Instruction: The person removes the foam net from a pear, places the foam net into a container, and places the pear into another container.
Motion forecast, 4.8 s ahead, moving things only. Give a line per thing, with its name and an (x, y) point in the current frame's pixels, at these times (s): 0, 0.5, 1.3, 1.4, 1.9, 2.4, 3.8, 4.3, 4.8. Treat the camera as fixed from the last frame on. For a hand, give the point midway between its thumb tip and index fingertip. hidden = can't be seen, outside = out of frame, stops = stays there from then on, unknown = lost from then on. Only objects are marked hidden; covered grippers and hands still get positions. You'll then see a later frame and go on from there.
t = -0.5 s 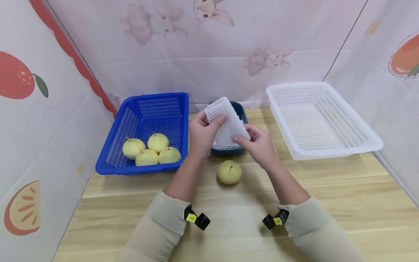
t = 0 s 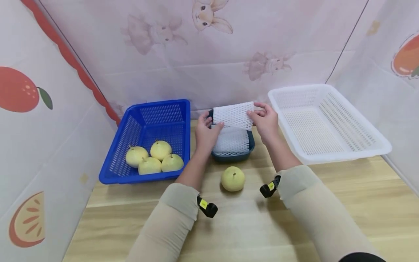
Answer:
white foam net: (233, 116) (227, 122) stops
yellow pear: (233, 179) (233, 179) (233, 179) (233, 179) (233, 179) (226, 174) (207, 155) (194, 145) (165, 129)
left hand: (213, 117) (228, 133) (227, 147) (227, 153) (234, 172) (225, 163) (209, 147) (193, 129) (168, 122)
right hand: (247, 108) (235, 116) (232, 122) (233, 123) (235, 141) (226, 148) (212, 141) (192, 143) (171, 138)

